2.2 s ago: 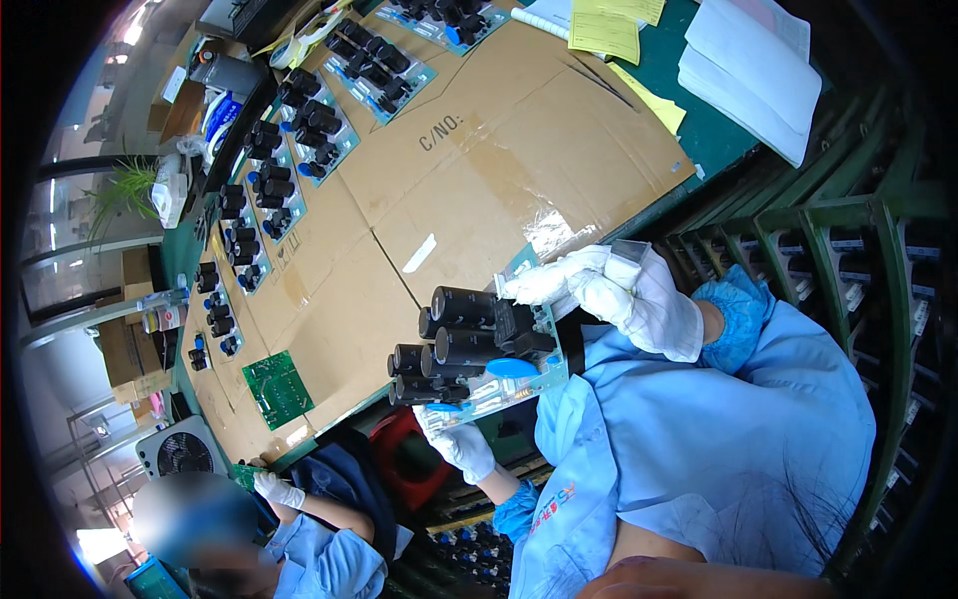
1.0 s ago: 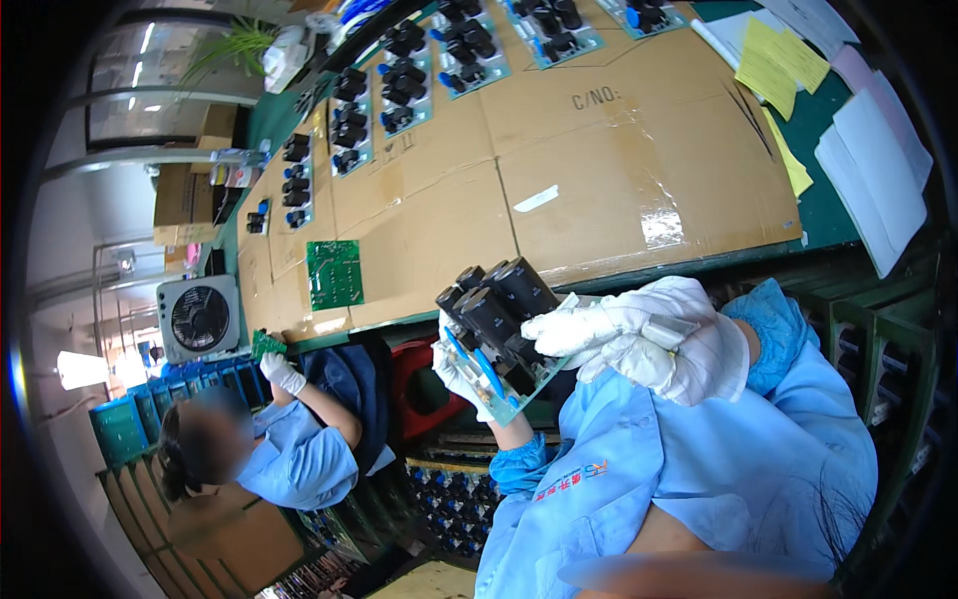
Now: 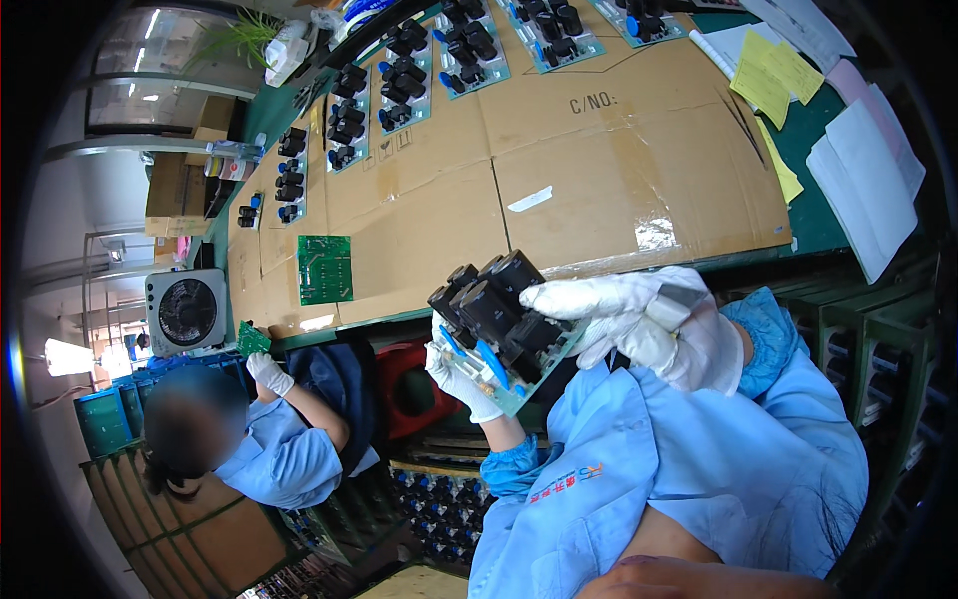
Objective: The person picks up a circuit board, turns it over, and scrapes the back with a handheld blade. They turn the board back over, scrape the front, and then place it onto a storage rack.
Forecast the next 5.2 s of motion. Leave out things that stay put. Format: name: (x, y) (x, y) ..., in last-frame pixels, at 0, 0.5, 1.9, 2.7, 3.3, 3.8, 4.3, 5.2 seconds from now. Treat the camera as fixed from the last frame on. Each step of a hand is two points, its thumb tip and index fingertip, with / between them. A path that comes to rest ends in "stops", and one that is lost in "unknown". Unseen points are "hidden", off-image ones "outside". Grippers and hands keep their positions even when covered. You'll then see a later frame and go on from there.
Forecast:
long green circuit board with black capacitors: (506, 331) (579, 272) (590, 283) (572, 261) (556, 211) (619, 164) hidden hidden
handheld blade with pale handle: (671, 305) (709, 187) (713, 202) (704, 182) (662, 152) (804, 137) hidden hidden
left hand: (452, 345)/(444, 326) (493, 349)/(470, 309) (543, 359)/(498, 326) (515, 320)/(483, 296) (470, 246)/(475, 249) (505, 141)/(535, 150) (583, 110)/(625, 154) (630, 168)/(650, 204)
right hand: (611, 318)/(547, 290) (687, 185)/(653, 188) (695, 198)/(679, 182) (682, 180)/(652, 166) (648, 145)/(621, 136) (742, 159)/(749, 92) unknown

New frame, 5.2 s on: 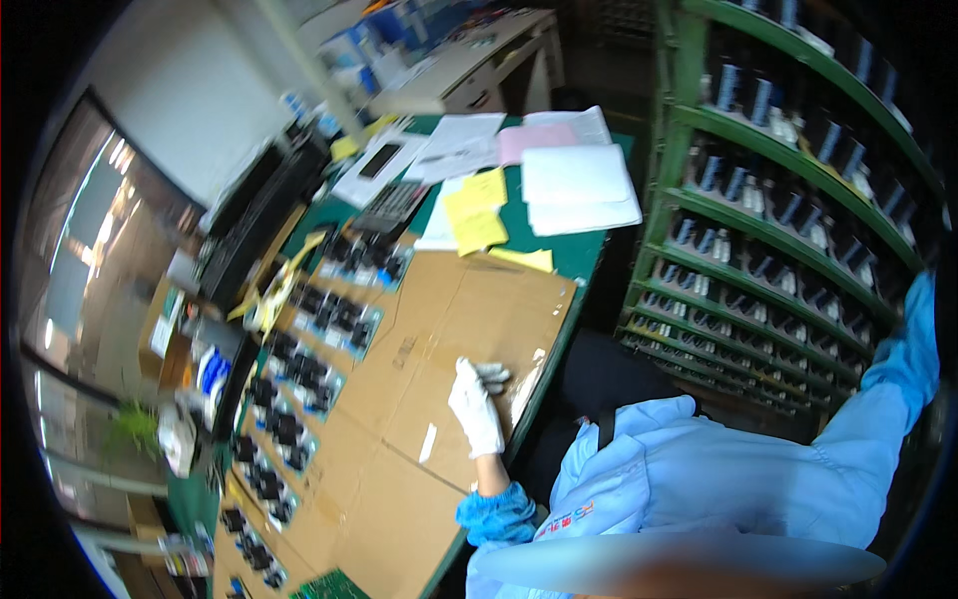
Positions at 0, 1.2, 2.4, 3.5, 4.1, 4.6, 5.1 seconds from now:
long green circuit board with black capacitors: (335, 317) (340, 308) (473, 411) (488, 389) (483, 392) (457, 404) (462, 397)
left hand: (464, 362)/(497, 368) (390, 381)/(414, 387) (448, 464)/(394, 450) (584, 422)/(575, 386) (382, 414)/(390, 398) (389, 413)/(420, 396) (388, 416)/(418, 399)
right hand: outside (342, 305)/(344, 280) (512, 351)/(502, 328) (562, 346)/(538, 318) (515, 373)/(508, 329) (494, 387)/(465, 342) (521, 281)/(507, 279)

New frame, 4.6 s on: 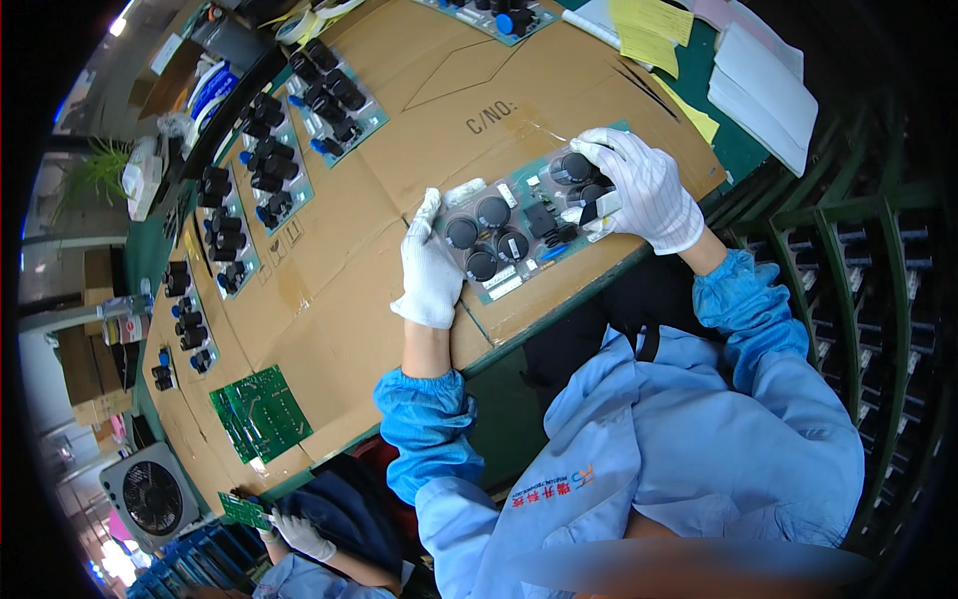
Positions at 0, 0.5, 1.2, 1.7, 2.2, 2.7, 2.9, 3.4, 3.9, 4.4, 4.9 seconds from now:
long green circuit board with black capacitors: (539, 217) (546, 211) (544, 213) (544, 211) (543, 212) (545, 212) (545, 213) (545, 213) (548, 215) (554, 210) (558, 208)
handheld blade with pale handle: hidden (702, 134) (664, 137) (667, 134) (669, 136) (668, 136) (668, 135) (668, 136) (662, 140) (676, 139) (683, 139)
left hand: (425, 190)/(475, 184) (422, 194)/(469, 187) (423, 195)/(466, 189) (424, 194)/(472, 187) (424, 194)/(473, 187) (424, 194)/(471, 189) (422, 195)/(470, 190) (420, 196)/(465, 188) (415, 198)/(465, 192) (412, 202)/(453, 195) (411, 201)/(451, 197)
right hand: (581, 218)/(582, 146) (677, 124)/(649, 111) (645, 141)/(632, 120) (647, 140)/(635, 119) (649, 138)/(635, 118) (650, 139)/(639, 121) (650, 138)/(636, 118) (648, 139)/(636, 121) (647, 145)/(633, 124) (660, 140)/(635, 125) (666, 143)/(637, 129)

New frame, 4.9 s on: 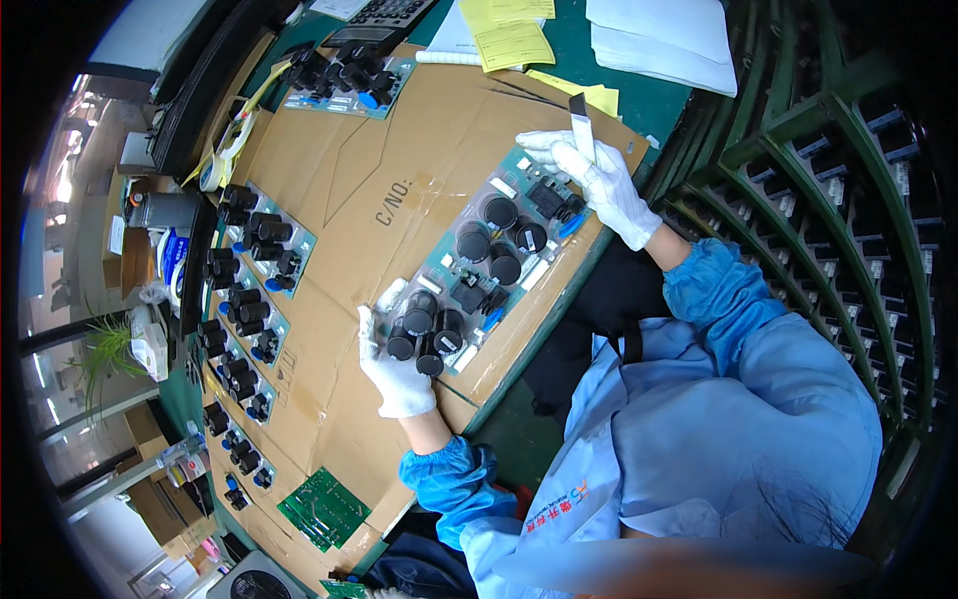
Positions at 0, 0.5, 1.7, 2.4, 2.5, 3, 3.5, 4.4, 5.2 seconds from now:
left hand: (359, 312)/(395, 287) (360, 312)/(393, 288) (359, 308)/(398, 283) (362, 307)/(401, 279) (364, 306)/(402, 276) (367, 312)/(401, 285) (372, 313)/(397, 287) (365, 319)/(362, 283) (367, 322)/(379, 286)

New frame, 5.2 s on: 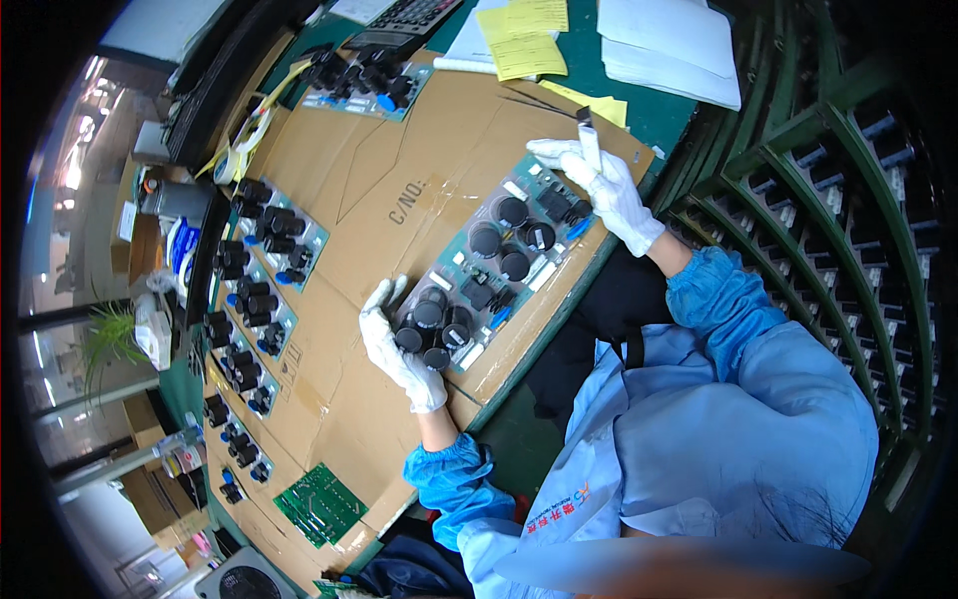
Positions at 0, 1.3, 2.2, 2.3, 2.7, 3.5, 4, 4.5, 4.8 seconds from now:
long green circuit board with black capacitors: (485, 276) (485, 263) (482, 253) stops
handheld blade with pale handle: (590, 144) (593, 135) (602, 146) (605, 144) (602, 146) (601, 147) (526, 217) (435, 310) (434, 309)
left hand: (375, 317)/(388, 284) (437, 298)/(431, 286) (392, 307)/(414, 291) (392, 307)/(414, 290) (390, 304)/(413, 287) (390, 303)/(412, 285) (401, 300)/(424, 284) (416, 291)/(438, 276) (427, 289)/(442, 274)
right hand: (570, 160)/(541, 151) (570, 152)/(547, 142) (580, 159)/(561, 147) (581, 158)/(564, 146) (579, 156)/(560, 143) (578, 158)/(561, 145) (499, 244)/(483, 195) (460, 306)/(426, 295) (463, 302)/(426, 297)

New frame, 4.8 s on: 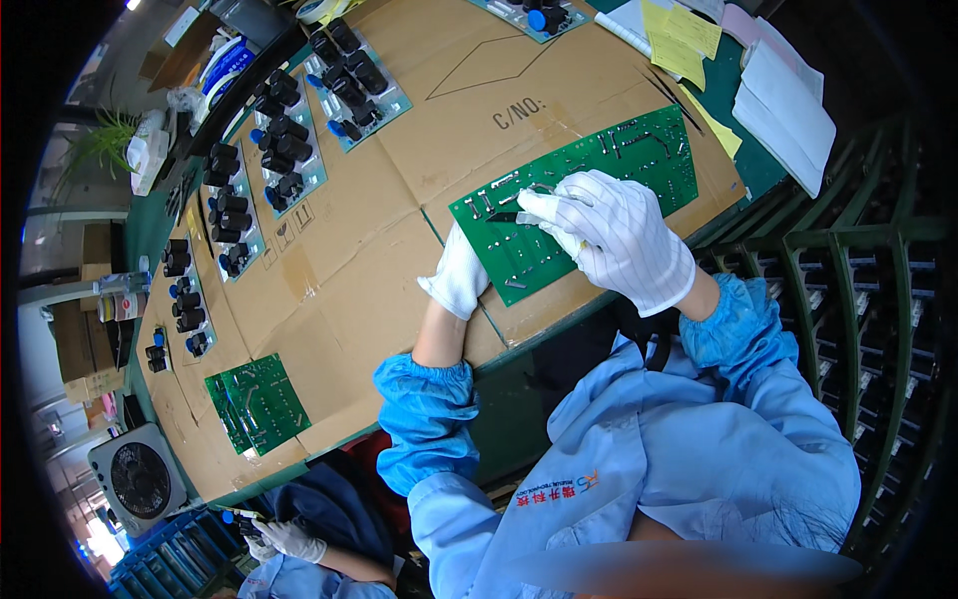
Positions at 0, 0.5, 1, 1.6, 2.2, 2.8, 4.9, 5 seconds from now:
handheld blade with pale handle: (528, 219) (526, 226) (528, 243) (537, 344) (546, 238) (540, 238) (525, 210) (524, 210)
left hand: (501, 203)/(520, 197) (491, 207)/(513, 198) (494, 204)/(521, 197) (484, 204)/(503, 197) (467, 199)/(503, 192) (482, 204)/(510, 195) (485, 212)/(503, 204) (483, 213)/(501, 204)
right hand: (556, 227)/(535, 200) (546, 231)/(528, 204) (555, 248)/(528, 221) (556, 349)/(531, 320) (573, 242)/(548, 218) (565, 242)/(541, 221) (536, 222)/(531, 188) (536, 225)/(530, 190)

